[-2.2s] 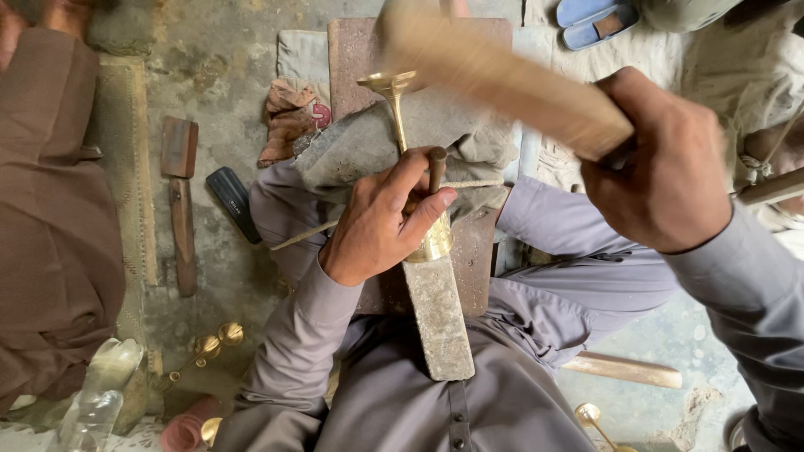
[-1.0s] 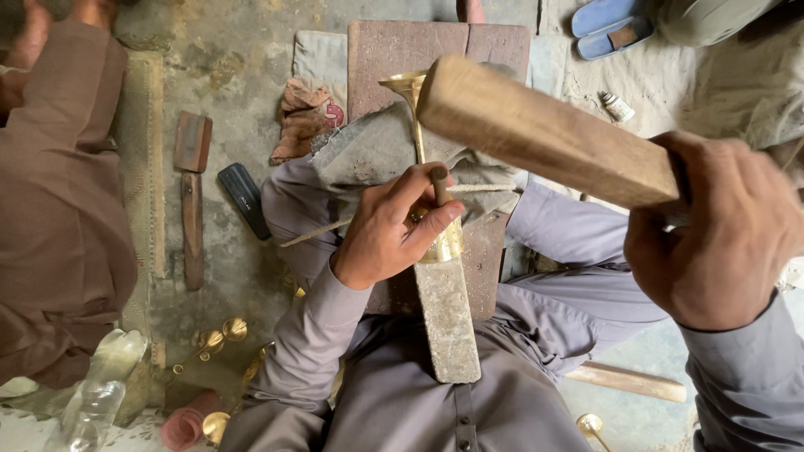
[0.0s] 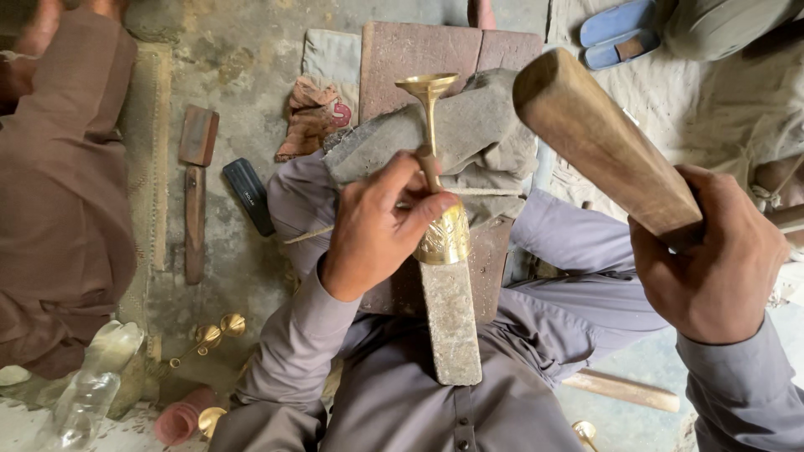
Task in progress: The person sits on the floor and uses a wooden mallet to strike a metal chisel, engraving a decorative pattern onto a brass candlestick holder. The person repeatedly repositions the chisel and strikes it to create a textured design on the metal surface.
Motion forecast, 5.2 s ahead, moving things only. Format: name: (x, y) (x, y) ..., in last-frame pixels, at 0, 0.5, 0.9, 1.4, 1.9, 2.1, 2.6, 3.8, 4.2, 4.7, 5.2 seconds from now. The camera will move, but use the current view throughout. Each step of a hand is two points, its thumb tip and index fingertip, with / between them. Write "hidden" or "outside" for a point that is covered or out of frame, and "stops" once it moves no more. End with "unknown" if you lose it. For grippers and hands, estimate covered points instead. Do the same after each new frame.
wooden bar mallet: (622, 163) (578, 101) (590, 155) (590, 160) (568, 124) (579, 148) (585, 117) (606, 181) (621, 113) (573, 87) (566, 123)
metal chisel: (431, 176) (444, 172) (454, 179) (458, 179) (458, 173) (467, 179) (461, 175) (470, 187) (457, 165) stops
left hand: (451, 194)/(434, 174) (462, 191)/(444, 155) (471, 195)/(450, 160) (470, 199)/(457, 159) (473, 200)/(455, 162) (476, 207)/(459, 171) (476, 198)/(458, 163) (481, 206)/(478, 160) (473, 187)/(456, 152) (466, 187)/(448, 157) (466, 188)/(447, 154)
right hand: (635, 212)/(672, 179) (625, 146)/(654, 118) (639, 166)/(625, 152) (639, 189)/(633, 158) (623, 169)/(625, 136) (625, 186)/(627, 158) (625, 176)/(642, 140) (652, 201)/(654, 180) (628, 143)/(671, 121) (611, 155)/(618, 125) (625, 153)/(617, 139)

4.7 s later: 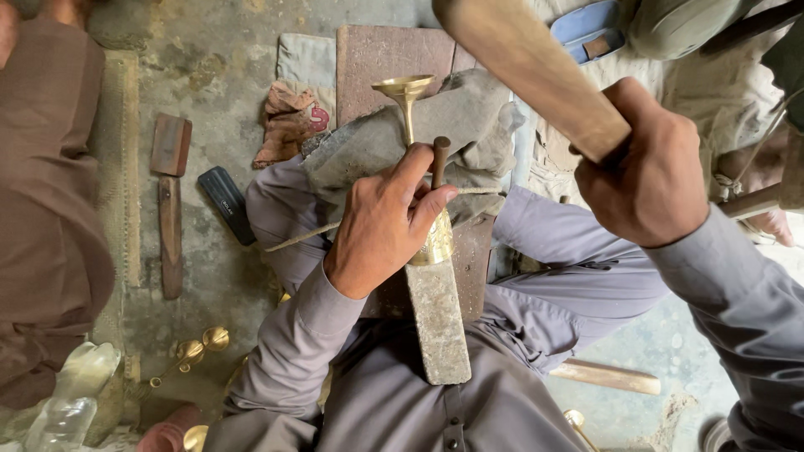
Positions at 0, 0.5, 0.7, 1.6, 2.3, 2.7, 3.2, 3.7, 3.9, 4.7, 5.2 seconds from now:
wooden bar mallet: (553, 88) (546, 123) (563, 144) (567, 156) (605, 96) (614, 103) (614, 124) (601, 105) (640, 99) (584, 139) (640, 108)
metal chisel: (437, 168) (439, 166) (446, 172) (490, 165) (471, 152) (476, 155) (492, 161) (473, 151) (470, 147) (471, 144) (444, 174)
left hand: (453, 190)/(434, 160) (453, 191)/(433, 157) (460, 186)/(450, 139) (485, 196)/(478, 159) (481, 182)/(467, 141) (481, 186)/(468, 151) (489, 191)/(481, 155) (484, 180)/(465, 145) (480, 174)/(463, 141) (473, 172)/(458, 151) (459, 200)/(438, 166)
right hand: (592, 152)/(597, 123) (605, 150)/(596, 136) (617, 161)/(605, 138) (594, 197)/(593, 172) (612, 153)/(626, 129) (588, 166)/(605, 124) (586, 199)/(597, 168) (603, 173)/(620, 149) (604, 156)/(625, 120) (609, 187)/(622, 164) (583, 170)/(617, 126)

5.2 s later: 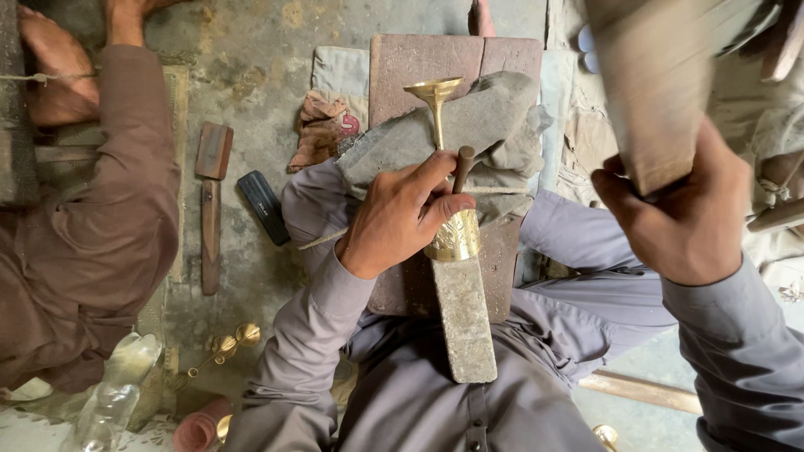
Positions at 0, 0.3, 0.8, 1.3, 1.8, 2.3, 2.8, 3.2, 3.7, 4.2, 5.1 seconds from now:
wooden bar mallet: (656, 107) (579, 110) (592, 166) (662, 216) (559, 291) (550, 309) (538, 334) stops
metal chisel: (460, 176) (463, 173) (469, 185) (511, 207) (382, 230) (399, 230) (408, 226) (410, 224) (403, 210) (532, 235) (511, 211)
left hand: (475, 201)/(454, 168) (475, 199)/(453, 168) (481, 204)/(466, 177) (486, 213)/(512, 195) (401, 234)/(392, 226) (412, 241)/(409, 218) (424, 233)/(420, 216) (428, 233)/(421, 220) (420, 221)/(408, 199) (450, 276)/(426, 249) (441, 297)/(419, 227)
right hand: (599, 171)/(635, 127) (602, 170)/(606, 129) (632, 192)/(632, 167) (627, 235)/(649, 230) (558, 317)/(582, 303) (423, 253)/(480, 198) (461, 237)/(487, 197) (467, 246)/(473, 194) (537, 290)/(546, 280) (514, 237)/(502, 225) (491, 213)/(492, 206)

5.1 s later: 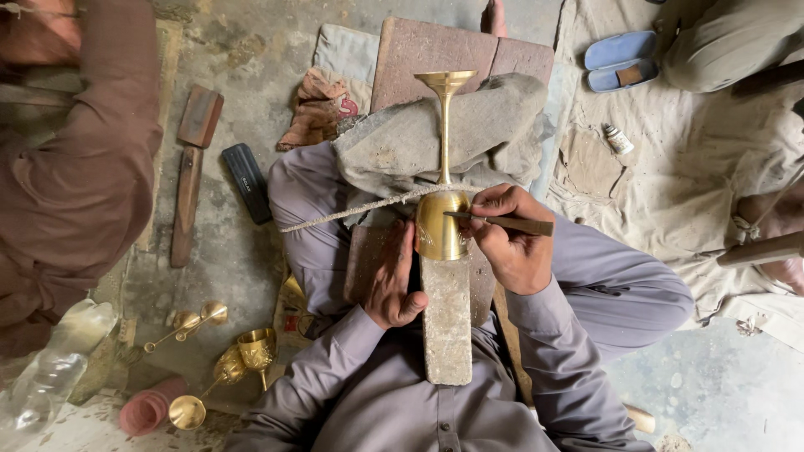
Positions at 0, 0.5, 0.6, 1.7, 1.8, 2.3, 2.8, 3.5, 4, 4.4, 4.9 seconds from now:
wooden bar mallet: (513, 345) (513, 345) (513, 345) hidden hidden (507, 299) (627, 295) (519, 139) (544, 128) (580, 129) (599, 150)
metal chisel: (500, 222) (501, 227) (501, 225) (443, 316) (448, 319) (377, 215) (405, 184) (407, 191) (409, 182) (422, 178) (436, 187)
left hand: (417, 300)/(404, 227) (420, 299)/(408, 223) (421, 299)/(409, 223) (450, 335)/(456, 293) (447, 307)/(452, 287) (391, 220)/(376, 191) (426, 188)/(402, 170) (427, 192)/(409, 189) (432, 190)/(412, 179) (442, 187)/(421, 172) (454, 195)/(435, 165)
right hand: (480, 222)/(482, 215) (483, 224)/(479, 217) (483, 222)/(483, 217) (439, 329)/(452, 310) (452, 324)/(467, 307) (505, 311)/(519, 309) (591, 323)/(623, 281) (557, 108)/(548, 91) (639, 126)/(628, 97) (673, 131)/(673, 107) (687, 159)/(684, 132)

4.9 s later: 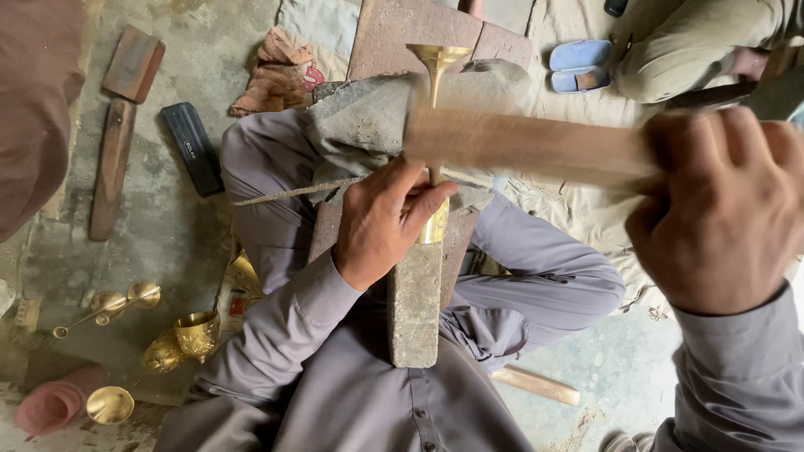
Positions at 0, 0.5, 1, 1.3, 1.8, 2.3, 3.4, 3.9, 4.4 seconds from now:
wooden bar mallet: (584, 153) (588, 163) (627, 159) (623, 210) (625, 244) (704, 246) (727, 207) (713, 179) (700, 146)
metal chisel: (433, 176) (443, 177) (462, 180) (471, 181) (473, 161) (508, 192) (484, 182) (476, 180) (457, 182)
left hand: (452, 186)/(435, 153) (460, 188)/(447, 150) (467, 200)/(462, 163) (474, 195)/(469, 163) (481, 181)/(482, 147) (483, 201)/(511, 181) (481, 207)/(496, 168) (466, 201)/(483, 171) (458, 207)/(458, 173)
right hand: (671, 169)/(676, 144) (679, 190)/(683, 165) (678, 207)/(678, 192) (679, 257)/(676, 233) (583, 296)/(629, 273) (600, 281)/(646, 253) (638, 245)/(689, 210) (645, 221)/(675, 192) (639, 208)/(660, 161)

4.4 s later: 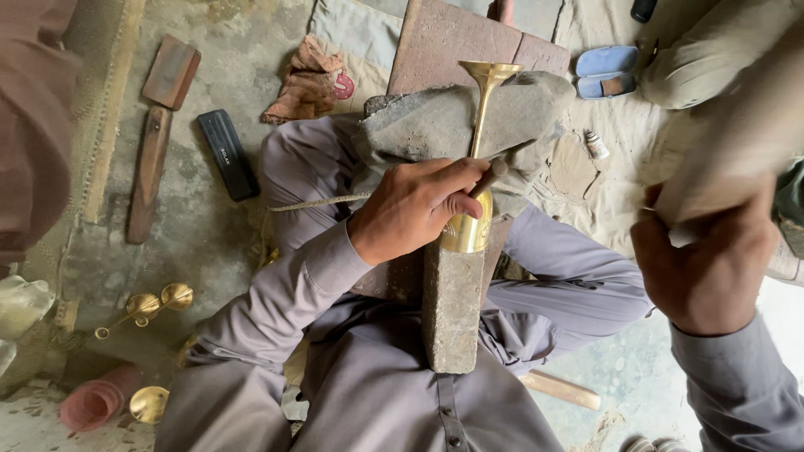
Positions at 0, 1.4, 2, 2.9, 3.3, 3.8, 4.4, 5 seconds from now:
wooden bar mallet: (729, 151) (581, 130) (593, 128) (649, 114) (637, 169) (734, 148) (717, 202) (643, 206)
metal chisel: (484, 183) (425, 173) (431, 172) (448, 177) (459, 179) (473, 187) (489, 163) (522, 196)
left hand: (484, 208)/(486, 174) (450, 181)/(429, 173) (453, 181)/(431, 177) (467, 190)/(445, 175) (475, 197)/(461, 168) (483, 206)/(472, 178) (494, 182)/(493, 152) (507, 202)/(543, 186)
right hand: (666, 211)/(688, 165) (679, 159)/(672, 89) (675, 124)/(661, 88) (694, 172)/(685, 148) (691, 202)/(689, 170) (682, 200)/(692, 185) (650, 261)/(681, 236) (632, 233)/(666, 210)

